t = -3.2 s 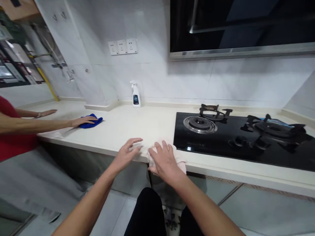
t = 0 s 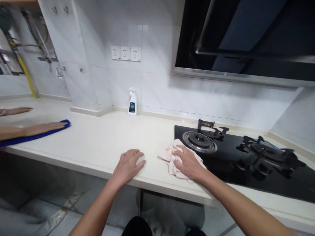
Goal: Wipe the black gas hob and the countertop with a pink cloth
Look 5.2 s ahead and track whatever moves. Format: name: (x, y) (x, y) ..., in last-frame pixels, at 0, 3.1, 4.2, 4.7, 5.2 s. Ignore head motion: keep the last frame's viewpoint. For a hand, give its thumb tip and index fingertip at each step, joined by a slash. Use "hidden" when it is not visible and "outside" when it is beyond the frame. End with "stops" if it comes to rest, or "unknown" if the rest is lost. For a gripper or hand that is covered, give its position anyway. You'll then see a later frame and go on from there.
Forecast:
pink cloth: (182, 159) hidden hidden (156, 175) (163, 155)
left hand: (142, 161)/(143, 156) (147, 159)/(145, 160) (145, 165)/(146, 159) (157, 183)/(150, 161) (169, 155)/(165, 146)

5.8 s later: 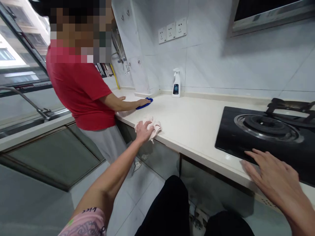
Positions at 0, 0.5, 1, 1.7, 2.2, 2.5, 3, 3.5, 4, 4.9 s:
pink cloth: (149, 128) (211, 160) (163, 135) (177, 138) (250, 167) (262, 182) (236, 162) outside outside outside
left hand: (152, 128)/(151, 123) (217, 167)/(212, 153) (160, 144)/(163, 131) (170, 148)/(177, 137) (253, 185)/(263, 169) (235, 183)/(244, 178) (197, 133)/(195, 133) stops
right hand: (245, 163)/(245, 155) (246, 161)/(246, 154) (244, 159)/(243, 152) (261, 152)/(245, 149) (266, 161)/(255, 152) (239, 170)/(242, 158) (217, 166)/(220, 153) outside outside outside

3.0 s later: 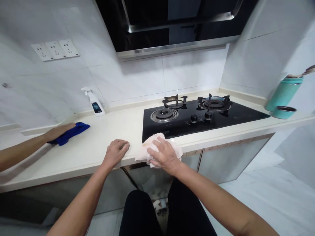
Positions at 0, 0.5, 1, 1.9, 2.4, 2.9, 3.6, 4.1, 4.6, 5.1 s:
pink cloth: (158, 149) (224, 135) (207, 135) (224, 119) (200, 134) (197, 114) (176, 121) (148, 135) (176, 123) (209, 123)
right hand: (151, 161)/(148, 151) (223, 142)/(222, 128) (202, 129)/(201, 122) (218, 115)/(222, 111) (198, 125)/(199, 123) (192, 112)/(197, 108) (168, 126)/(169, 120) (140, 139)/(139, 131) (171, 125)/(174, 116) (209, 124)/(212, 116)

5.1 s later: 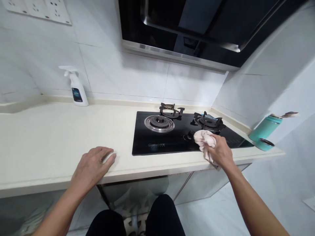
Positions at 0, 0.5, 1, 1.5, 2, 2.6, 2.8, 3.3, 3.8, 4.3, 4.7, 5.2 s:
pink cloth: (206, 142) (203, 135) (207, 145) (205, 152) (170, 132) (170, 137) (152, 136) (141, 137) (176, 145) (129, 172) (178, 162) (242, 151)
right hand: (207, 144)/(210, 136) (198, 135)/(192, 128) (202, 140)/(200, 133) (198, 148)/(201, 139) (171, 130)/(170, 123) (164, 138)/(165, 132) (147, 138)/(147, 130) (135, 140)/(134, 131) (171, 144)/(171, 136) (120, 181)/(121, 167) (174, 163)/(173, 153) (243, 150)/(253, 150)

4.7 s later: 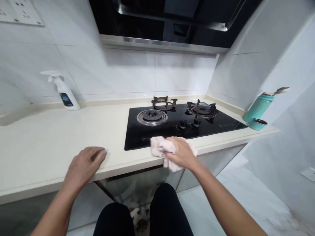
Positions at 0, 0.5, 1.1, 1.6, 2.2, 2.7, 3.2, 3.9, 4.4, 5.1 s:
pink cloth: (170, 152) (235, 134) (175, 153) (131, 162) (143, 138) (161, 138) (129, 146) (182, 150) (133, 162) (124, 165)
left hand: (105, 152)/(105, 152) (105, 151)/(105, 152) (106, 153)/(106, 152) (104, 152)/(107, 151) (103, 154)/(107, 153) (104, 155)/(108, 153) (104, 152)/(105, 146) (106, 151)/(108, 149) (101, 151)/(104, 148) (147, 168)/(137, 155)
right hand: (166, 153)/(165, 144) (235, 133)/(245, 131) (169, 159)/(184, 153) (122, 176)/(125, 164) (142, 136)/(145, 127) (159, 128)/(161, 121) (115, 146)/(116, 140) (179, 150)/(180, 142) (122, 164)/(127, 152) (156, 142)/(155, 139)

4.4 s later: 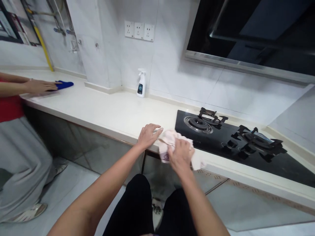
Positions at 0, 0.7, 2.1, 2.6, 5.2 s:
pink cloth: (177, 148) (170, 147) (129, 137) (129, 138) (170, 120)
left hand: (161, 129)/(161, 128) (187, 159)/(182, 146) (130, 141)/(130, 130) (139, 142)/(135, 130) (179, 121)/(176, 116)
right hand: (170, 146)/(174, 139) (197, 144)/(195, 142) (189, 142)/(187, 142) (174, 140)/(170, 136) unknown

